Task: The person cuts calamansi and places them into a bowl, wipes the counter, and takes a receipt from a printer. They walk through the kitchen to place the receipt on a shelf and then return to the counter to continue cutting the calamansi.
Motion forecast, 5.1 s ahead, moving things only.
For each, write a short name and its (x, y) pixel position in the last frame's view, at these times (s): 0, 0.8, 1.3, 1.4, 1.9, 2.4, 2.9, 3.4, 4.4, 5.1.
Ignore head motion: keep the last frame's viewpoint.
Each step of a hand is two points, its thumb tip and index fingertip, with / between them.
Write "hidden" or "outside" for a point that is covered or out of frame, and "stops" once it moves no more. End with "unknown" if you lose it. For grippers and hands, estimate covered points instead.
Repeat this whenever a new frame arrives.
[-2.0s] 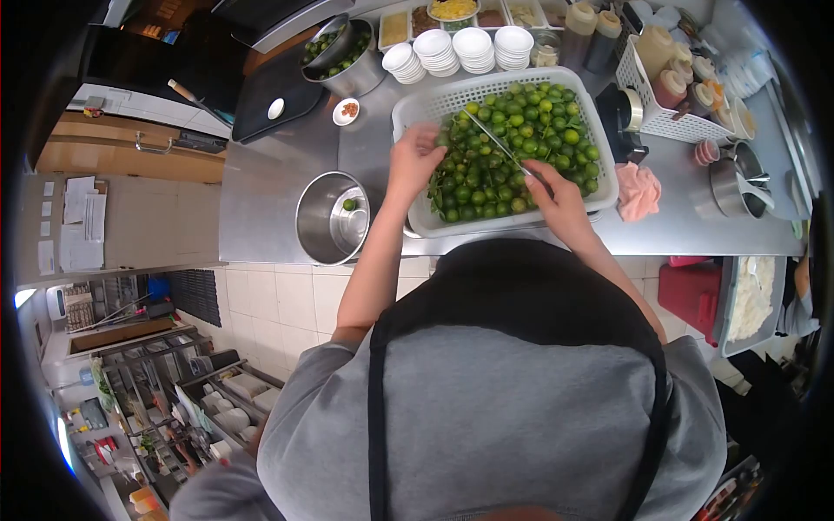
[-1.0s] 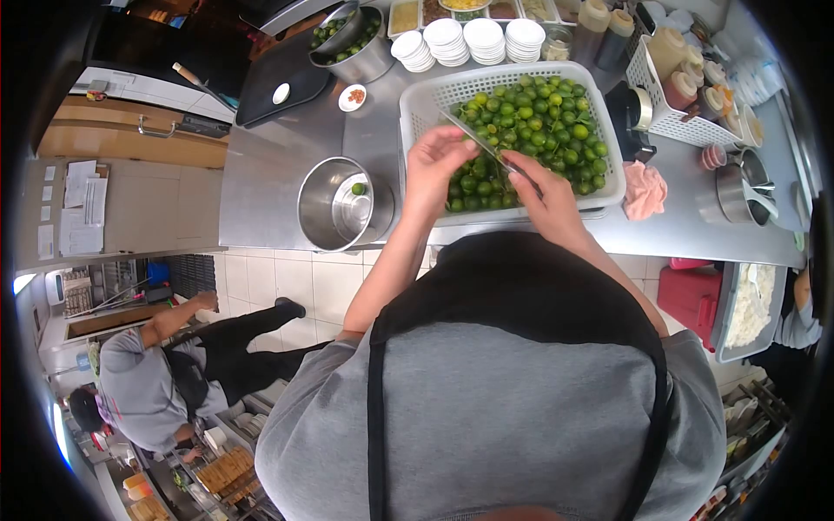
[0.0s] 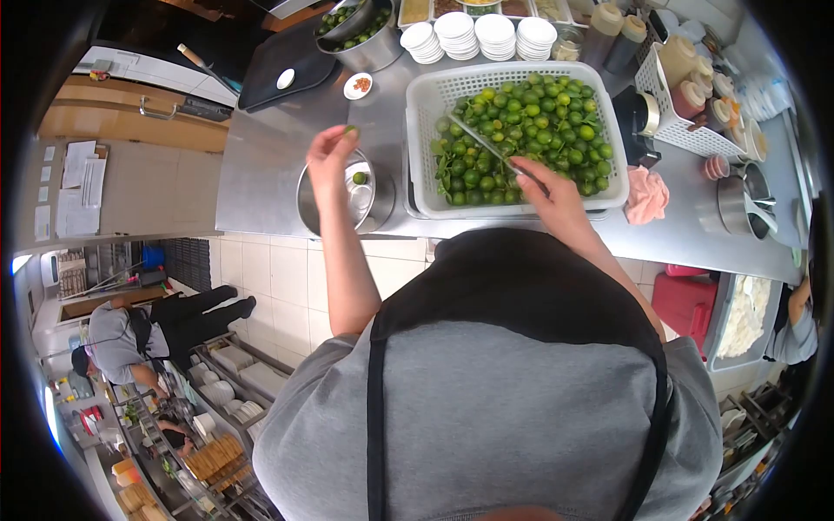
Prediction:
small kitchen knife: (495, 151) (510, 134) (489, 148) (491, 147) (507, 126) (497, 141) (511, 138) (513, 136) (502, 139) (515, 130)
green calamansi: hidden hidden (451, 118) (453, 118) (497, 137) (477, 130) hidden hidden hidden hidden
left hand: (355, 129)/(349, 124) (455, 113)/(456, 102) (442, 116)/(442, 105) (445, 115)/(444, 106) (496, 147)/(489, 129) (468, 128)/(464, 113) (353, 151)/(340, 142) (456, 143)/(449, 139) (459, 123)/(459, 111) (451, 116)/(448, 103)
right hand: (521, 175)/(517, 157) (534, 163)/(531, 149) (518, 174)/(513, 156) (519, 174)/(515, 156) (529, 155)/(526, 139) (520, 165)/(516, 148) (534, 163)/(532, 148) (536, 166)/(534, 151) (524, 167)/(519, 151) (535, 161)/(527, 148)

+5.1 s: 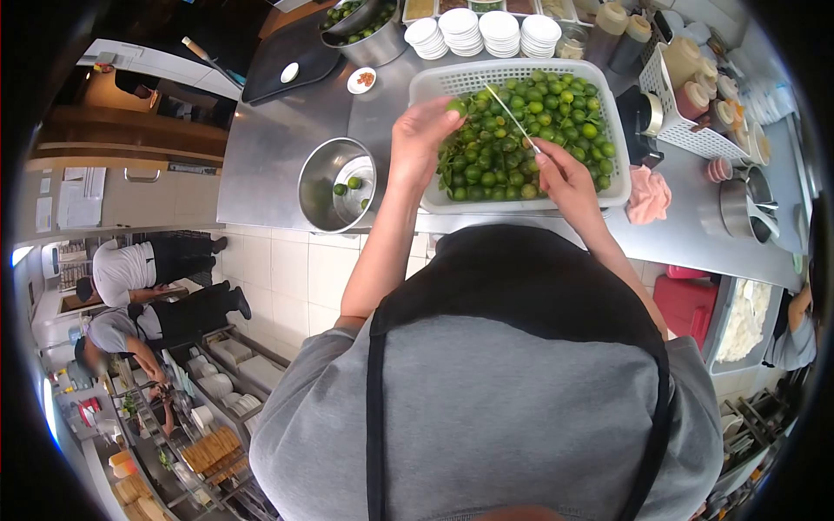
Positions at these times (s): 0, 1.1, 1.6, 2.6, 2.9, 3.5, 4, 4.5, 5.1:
small kitchen knife: (517, 125) (495, 139) (495, 146) (494, 138) (500, 136) (515, 132) (497, 136) (504, 141) (521, 128)
green calamansi: (456, 108) (461, 109) (395, 114) hidden hidden hidden hidden hidden hidden
left hand: (453, 110)/(451, 97) (460, 113)/(455, 100) (385, 114)/(387, 109) (457, 112)/(453, 101) (459, 115)/(459, 106) (461, 112)/(460, 99) (475, 121)/(470, 110) (344, 140)/(336, 133) (446, 108)/(450, 94)
right hand: (536, 157)/(528, 143) (521, 165)/(516, 144) (524, 168)/(519, 150) (520, 166)/(512, 150) (520, 162)/(512, 149) (531, 156)/(523, 140) (519, 160)/(513, 142) (527, 167)/(521, 151) (543, 158)/(539, 142)

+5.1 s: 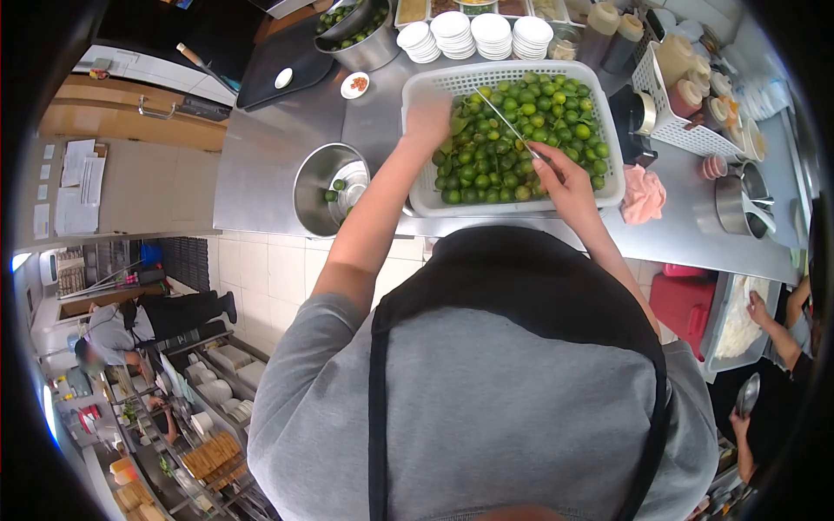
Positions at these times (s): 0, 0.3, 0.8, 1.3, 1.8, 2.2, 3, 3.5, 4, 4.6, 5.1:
small kitchen knife: (513, 130) (502, 129) (489, 141) (495, 140) (494, 141) (482, 150) (505, 138) (510, 136) (516, 139) (514, 138) (488, 145)
stainless steel bowl: (332, 190) (332, 190) (332, 190) (332, 190) (332, 190) (332, 190) (337, 190) (343, 166) stops
left hand: (439, 112)/(443, 97) (440, 119)/(436, 102) (435, 119)/(436, 103) (428, 115)/(433, 101) (436, 118)/(439, 105) (442, 119)/(436, 107) (346, 148)/(337, 152) (405, 136)/(392, 133) (458, 142)/(457, 140) (470, 133)/(471, 121) (455, 120)/(454, 108)
right hand: (535, 160)/(532, 144) (524, 158)/(520, 143) (511, 171)/(504, 152) (517, 167)/(511, 140) (519, 166)/(512, 143) (511, 176)/(501, 155) (526, 161)/(521, 147) (533, 161)/(528, 144) (534, 163)/(530, 143) (533, 163)/(531, 145) (517, 171)/(509, 148)

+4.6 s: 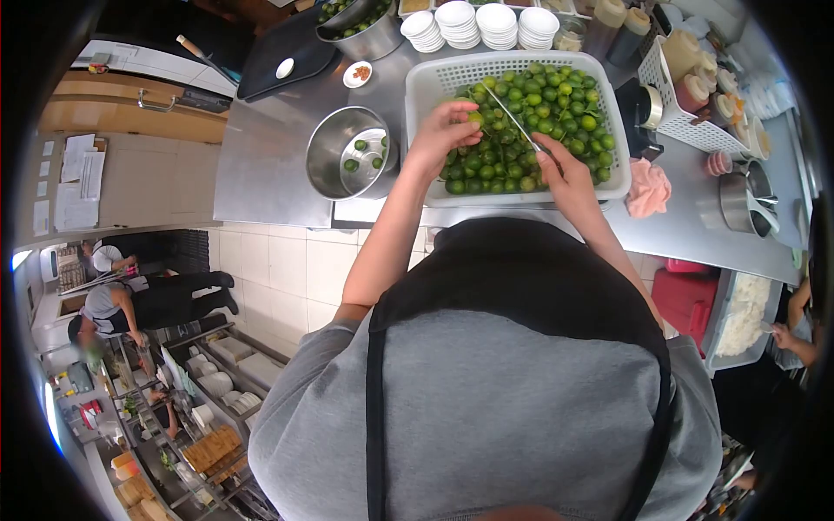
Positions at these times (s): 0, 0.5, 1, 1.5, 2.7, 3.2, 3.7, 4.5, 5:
small kitchen knife: (520, 128) (494, 134) (501, 129) (498, 126) (498, 125) (497, 127) (490, 129) (506, 131) (496, 137)
green calamansi: hidden hidden hidden hidden (455, 104) (486, 127) hidden hidden hidden
left hand: (475, 121)/(476, 110) (461, 108)/(460, 96) (470, 110)/(466, 97) (474, 114)/(472, 105) (448, 104)/(449, 90) (481, 127)/(479, 111) (458, 108)/(452, 96) (456, 153)/(451, 140) (463, 118)/(457, 101)
right hand: (540, 153)/(537, 135) (524, 161)/(515, 137) (527, 154)/(519, 134) (520, 148)/(512, 130) (527, 153)/(516, 130) (521, 149)/(512, 129) (519, 154)/(510, 135) (529, 154)/(523, 138) (522, 163)/(512, 141)

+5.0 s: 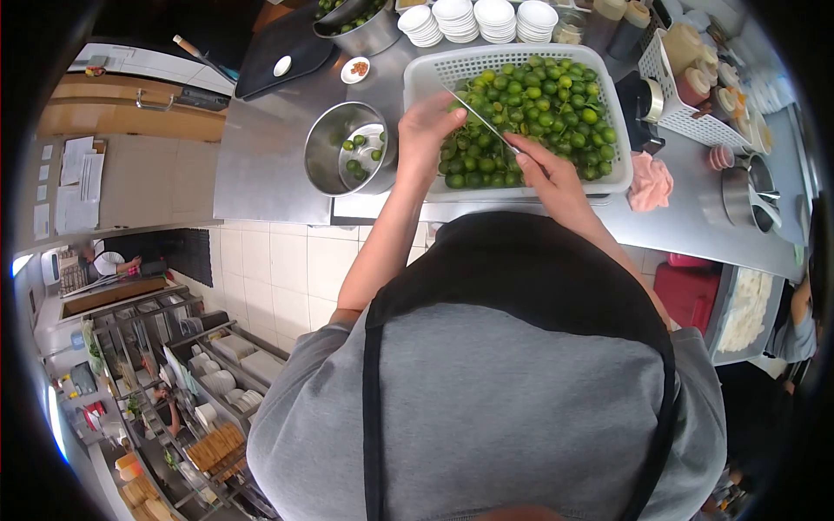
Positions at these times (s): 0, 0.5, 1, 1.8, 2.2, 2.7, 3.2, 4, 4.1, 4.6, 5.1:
small kitchen knife: (495, 130) (499, 126) (498, 126) (499, 130) (513, 116) (507, 117) (499, 120) (510, 117) (507, 120) (503, 124) (498, 124)
green calamansi: (456, 107) (459, 106) (457, 97) (369, 104) hidden hidden hidden hidden hidden hidden hidden
left hand: (461, 112)/(455, 95) (462, 112)/(455, 97) (462, 103)/(453, 84) (375, 106)/(367, 97) (486, 143)/(486, 129) (461, 114)/(461, 97) (465, 111)/(462, 97) (460, 105)/(460, 89) (459, 103)/(458, 88) (461, 105)/(457, 90) (474, 110)/(471, 98)
right hand: (522, 157)/(511, 135) (522, 147)/(510, 130) (528, 154)/(519, 131) (527, 153)/(518, 133) (539, 141)/(534, 124) (532, 143)/(525, 124) (524, 146)/(513, 129) (531, 146)/(522, 128) (530, 148)/(521, 128) (531, 153)/(522, 133) (521, 146)/(513, 129)

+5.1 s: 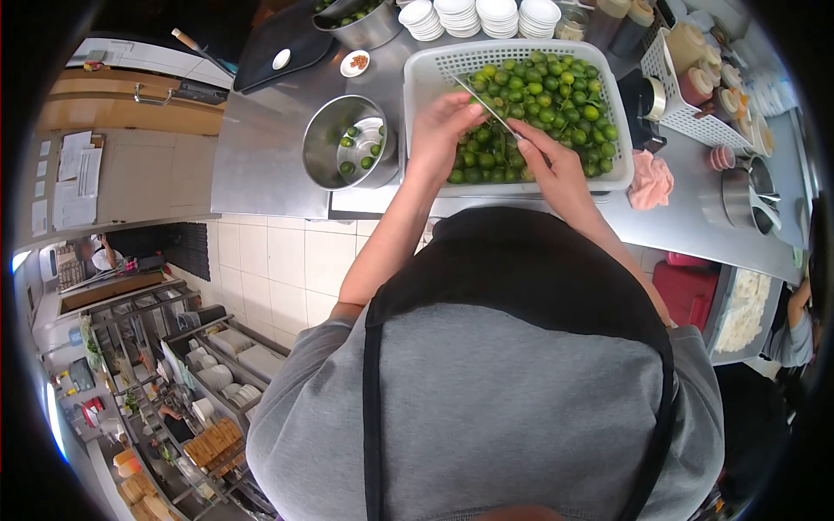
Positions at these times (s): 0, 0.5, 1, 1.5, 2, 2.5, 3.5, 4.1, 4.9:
small kitchen knife: (499, 119) (522, 116) (525, 111) (493, 120) (494, 123) (488, 116) (513, 116) (499, 123) (496, 120)
green calamansi: hidden hidden (473, 105) (459, 95) (461, 99) (462, 102) hidden hidden hidden
left hand: (475, 104)/(472, 92) (386, 112)/(377, 101) (471, 114)/(474, 95) (460, 99)/(457, 88) (454, 92)/(447, 79) (446, 93)/(450, 89) (455, 101)/(462, 84) (467, 106)/(465, 93) (463, 99)/(461, 87)
right hand: (522, 141)/(515, 124) (543, 146)/(535, 129) (546, 143)/(539, 124) (523, 149)/(513, 130) (527, 151)/(517, 132) (520, 145)/(511, 129) (537, 146)/(529, 128) (525, 150)/(517, 132) (523, 148)/(515, 130)

